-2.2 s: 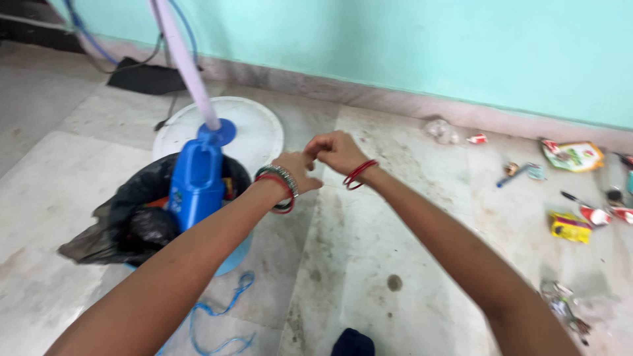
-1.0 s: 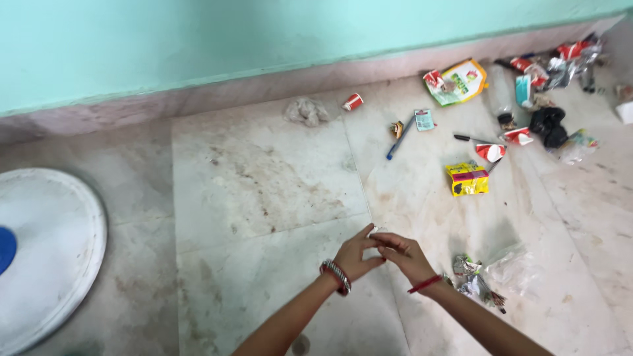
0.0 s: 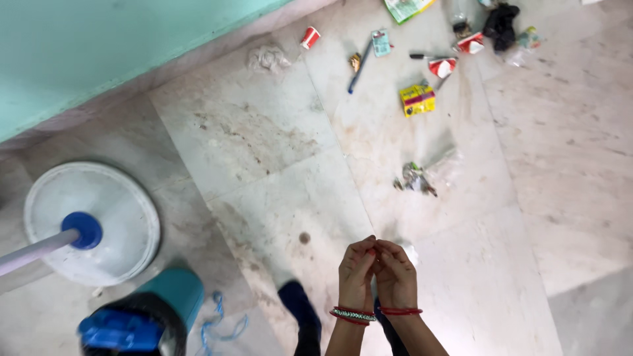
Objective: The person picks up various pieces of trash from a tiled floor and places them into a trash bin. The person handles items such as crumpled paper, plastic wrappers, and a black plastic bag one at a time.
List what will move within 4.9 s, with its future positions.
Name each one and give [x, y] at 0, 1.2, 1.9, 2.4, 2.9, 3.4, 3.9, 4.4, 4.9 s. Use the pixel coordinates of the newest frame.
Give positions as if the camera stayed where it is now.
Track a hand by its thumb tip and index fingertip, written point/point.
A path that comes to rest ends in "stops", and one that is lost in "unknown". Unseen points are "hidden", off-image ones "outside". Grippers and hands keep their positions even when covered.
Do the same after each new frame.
left hand: [370, 252]/[370, 242] outside outside outside outside outside outside outside outside
right hand: [386, 257]/[381, 245] outside outside outside outside outside outside outside outside

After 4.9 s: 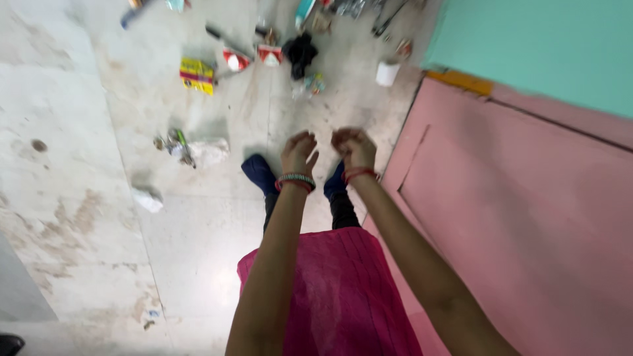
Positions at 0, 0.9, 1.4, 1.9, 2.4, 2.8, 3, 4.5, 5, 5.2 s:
crumpled black plastic bag: [300, 54] [300, 54] [311, 56] [313, 53] [310, 63] [329, 79] [327, 66] hidden hidden hidden
left hand: [307, 139]/[306, 133] [304, 79]/[284, 62] [312, 68]/[309, 51] [318, 59]/[297, 54] [311, 71]/[323, 72] [304, 91]/[303, 90] [322, 117]/[321, 99] unknown
right hand: [345, 143]/[343, 131] [329, 67]/[335, 39] [321, 72]/[318, 41] [328, 66]/[324, 47] [332, 79]/[337, 64] [348, 99]/[350, 85] [356, 95]/[358, 81] unknown

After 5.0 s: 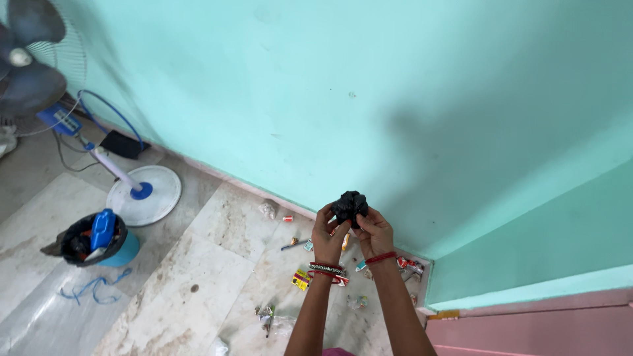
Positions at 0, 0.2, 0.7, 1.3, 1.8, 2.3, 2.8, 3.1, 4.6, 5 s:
crumpled black plastic bag: [349, 209] [335, 215] [291, 252] [177, 309] outside outside outside outside outside [3, 178]
left hand: [347, 223]/[333, 205] [332, 230]/[323, 213] [292, 263]/[280, 244] [205, 308]/[192, 286] outside outside outside outside outside [37, 201]/[38, 202]
right hand: [361, 216]/[362, 205] [347, 220]/[348, 209] [307, 248]/[309, 235] [220, 287]/[223, 269] outside/[79, 338] outside/[3, 321] outside/[7, 257] outside outside/[1, 169] [47, 195]/[55, 190]

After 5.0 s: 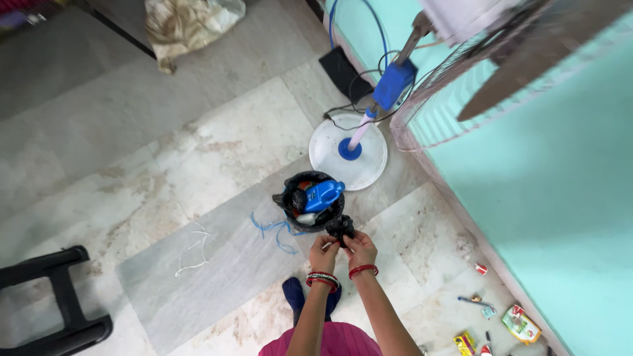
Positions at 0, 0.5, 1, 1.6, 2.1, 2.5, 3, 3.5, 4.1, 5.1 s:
crumpled black plastic bag: [340, 227] [335, 214] [332, 205] [328, 208] [325, 207] [325, 207] hidden hidden hidden hidden
left hand: [337, 243]/[334, 240] [336, 231]/[333, 223] [334, 219]/[334, 215] [331, 212]/[332, 214] [327, 210]/[331, 211] [325, 222]/[334, 219] [325, 228]/[329, 220] [327, 221]/[345, 214] [403, 267]/[415, 252] outside
right hand: [346, 237]/[352, 231] [341, 223]/[346, 225] [338, 211]/[343, 212] [337, 205]/[336, 206] [341, 210]/[342, 205] [344, 227]/[343, 218] [345, 233]/[342, 220] [375, 232]/[365, 218] [459, 284]/[439, 262] outside

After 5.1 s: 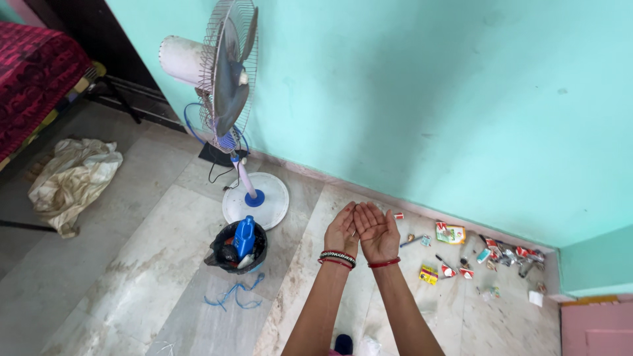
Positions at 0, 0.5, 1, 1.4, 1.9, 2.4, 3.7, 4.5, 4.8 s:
left hand: [346, 209]/[353, 204] [366, 242]/[375, 237] [424, 270]/[433, 265] [517, 316]/[520, 310] outside outside outside outside outside
right hand: [390, 211]/[369, 204] [414, 250]/[392, 239] [476, 287]/[451, 271] [571, 342]/[543, 320] outside outside outside outside outside

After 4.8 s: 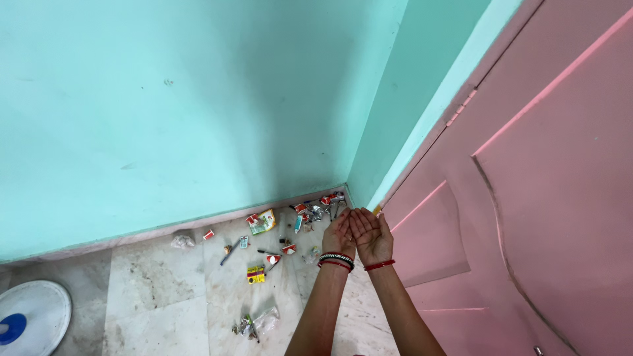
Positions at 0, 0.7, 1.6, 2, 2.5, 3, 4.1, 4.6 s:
white paper piece: [346, 232] [346, 232] [346, 232] [346, 232] [346, 232] [346, 232] [369, 229] [364, 232]
left hand: [340, 217]/[346, 210] [344, 194]/[349, 187] [342, 204]/[345, 198] [335, 222]/[338, 219] [346, 219]/[347, 216] [362, 227]/[362, 226] [372, 231]/[369, 227] [366, 235]/[363, 232]
right hand: [383, 214]/[363, 210] [384, 186]/[364, 185] [372, 188]/[358, 191] [354, 214]/[346, 214] [360, 216]/[354, 215] [373, 227]/[372, 224] [372, 232]/[370, 228] [367, 234]/[365, 231]

